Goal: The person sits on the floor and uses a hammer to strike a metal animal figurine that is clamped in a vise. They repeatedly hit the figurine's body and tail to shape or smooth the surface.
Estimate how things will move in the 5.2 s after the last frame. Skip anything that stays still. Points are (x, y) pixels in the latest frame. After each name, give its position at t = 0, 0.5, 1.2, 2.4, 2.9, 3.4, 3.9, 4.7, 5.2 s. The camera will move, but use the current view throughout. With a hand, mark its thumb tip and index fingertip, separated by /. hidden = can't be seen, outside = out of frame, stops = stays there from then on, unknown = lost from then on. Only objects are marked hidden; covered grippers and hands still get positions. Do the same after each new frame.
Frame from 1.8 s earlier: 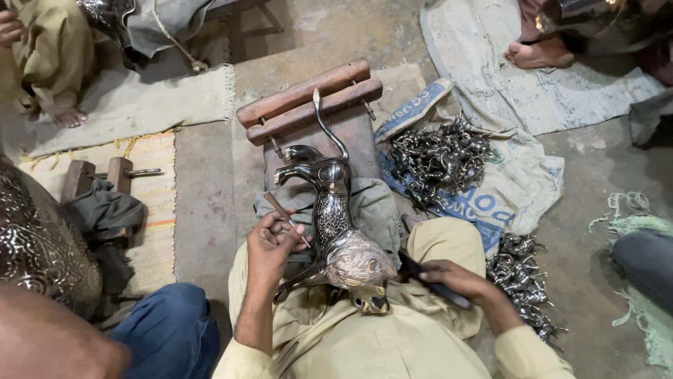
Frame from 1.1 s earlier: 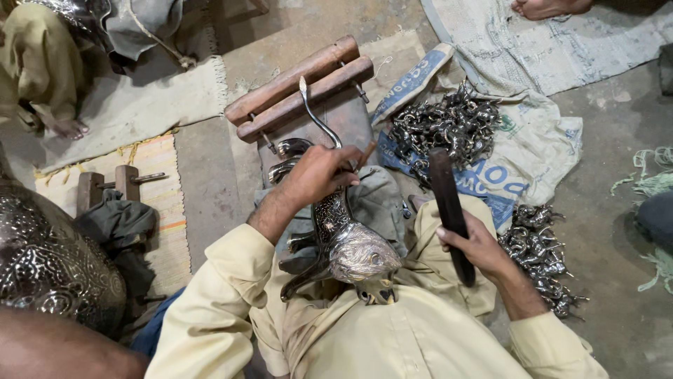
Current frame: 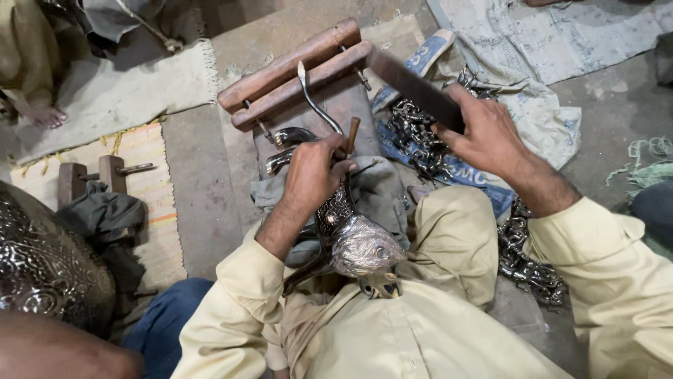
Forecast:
dark wooden mallet stick: (429, 97) (412, 116) (412, 102) (475, 129) (465, 135) (442, 104) (400, 83) (474, 121) (458, 116)
thin metal chisel: (350, 144) (338, 153) (322, 170) (374, 146) (370, 147) (347, 150) (330, 164) (373, 143) (366, 143)
left hand: (354, 165)/(346, 150) (344, 165)/(330, 156) (339, 167)/(327, 160) (371, 168)/(373, 138) (365, 165)/(365, 144) (357, 169)/(346, 158) (346, 170)/(332, 160) (367, 166)/(367, 142) (362, 165)/(361, 144)
right hand: (441, 130)/(449, 105) (414, 134)/(412, 104) (417, 108)/(414, 82) (452, 148)/(467, 129) (469, 154)/(463, 124) (446, 116)/(421, 93) (405, 92)/(400, 68) (461, 137)/(470, 116) (470, 136)/(459, 103)

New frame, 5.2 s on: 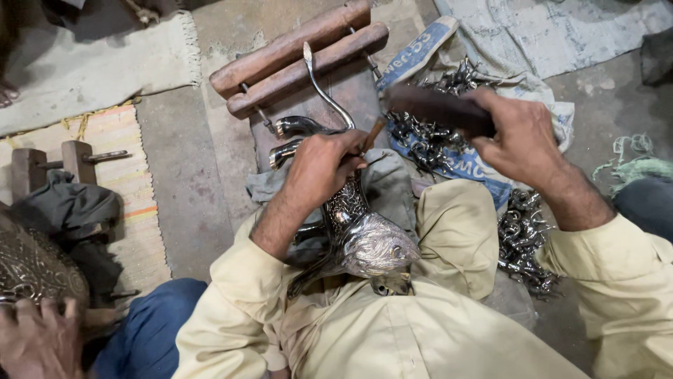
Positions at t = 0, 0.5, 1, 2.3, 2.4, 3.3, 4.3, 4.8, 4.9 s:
dark wooden mallet stick: (463, 115) (417, 70) (402, 43) (466, 86) (466, 114) (420, 77) (458, 101) (407, 37) (400, 73)
thin metal chisel: (369, 141) (350, 143) (331, 151) (362, 140) (362, 145) (318, 154) (360, 141) (337, 142) (339, 142)
left hand: (364, 165)/(363, 143) (355, 162)/(342, 138) (346, 162)/(331, 149) (358, 168)/(356, 143) (359, 166)/(357, 144) (336, 161)/(323, 159) (357, 168)/(359, 140) (348, 162)/(337, 138) (348, 163)/(337, 141)
right hand: (474, 136)/(465, 102) (415, 91)/(420, 57) (420, 73)/(407, 32) (451, 118)/(460, 93) (466, 127)/(452, 96) (422, 99)/(381, 66) (466, 119)/(450, 89) (400, 70)/(402, 23) (424, 89)/(386, 60)

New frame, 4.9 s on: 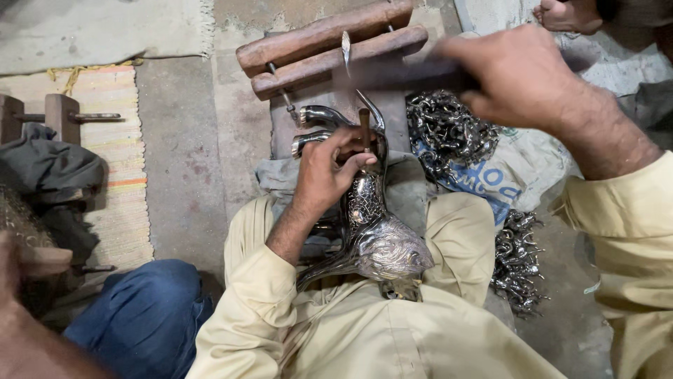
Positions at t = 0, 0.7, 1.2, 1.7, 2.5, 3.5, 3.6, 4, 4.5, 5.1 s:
dark wooden mallet stick: (447, 74) (417, 41) (481, 73) (507, 73) (453, 43) (418, 48) (443, 55) (472, 69) (465, 56) (444, 46)
thin metal chisel: (366, 133) (339, 145) (316, 128) (388, 135) (344, 133) (340, 137) (334, 131) (378, 133) (360, 120) (328, 130)
left hand: (371, 156)/(364, 132) (358, 156)/(344, 148) (345, 140)/(330, 125) (382, 164)/(385, 135) (362, 152)/(351, 140) (359, 154)/(347, 144) (357, 145)/(348, 130) (373, 161)/(376, 132) (370, 150)/(364, 131) (351, 144)/(341, 133)
right hand: (468, 95)/(437, 57) (433, 64)/(412, 18) (476, 96)/(447, 61) (486, 108)/(501, 82) (447, 65)/(415, 38) (426, 70)/(400, 34) (457, 75)/(431, 42) (470, 95)/(474, 60) (472, 74)/(439, 47) (440, 61)/(411, 50)

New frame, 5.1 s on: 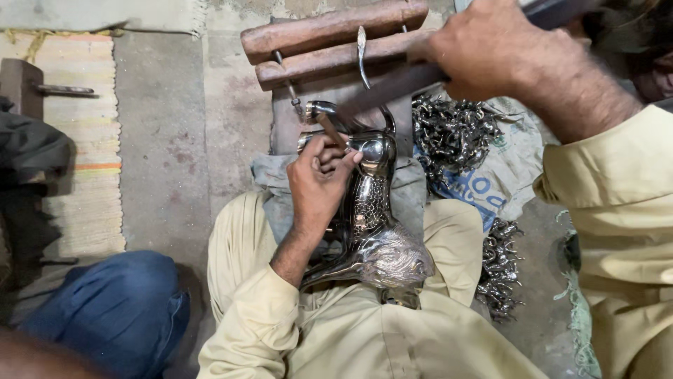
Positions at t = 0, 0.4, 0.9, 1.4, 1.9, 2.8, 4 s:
dark wooden mallet stick: (463, 61) (403, 31) (471, 82) (484, 79) (456, 49) (441, 55) (476, 42)
thin metal chisel: (334, 135) (334, 131) (376, 132) (368, 124) (353, 125) (334, 120) (354, 119)
left hand: (357, 151)/(347, 139) (356, 153)/(343, 145) (373, 161)/(378, 134) (372, 157)/(371, 133) (366, 155)/(360, 137) (353, 143)/(344, 120) (369, 151)/(362, 128)
right hand: (457, 77)/(428, 61) (412, 60)/(397, 23) (480, 105)/(468, 67) (489, 98)/(467, 65) (451, 68)/(417, 42) (439, 74)/(414, 44) (459, 70)/(435, 42)

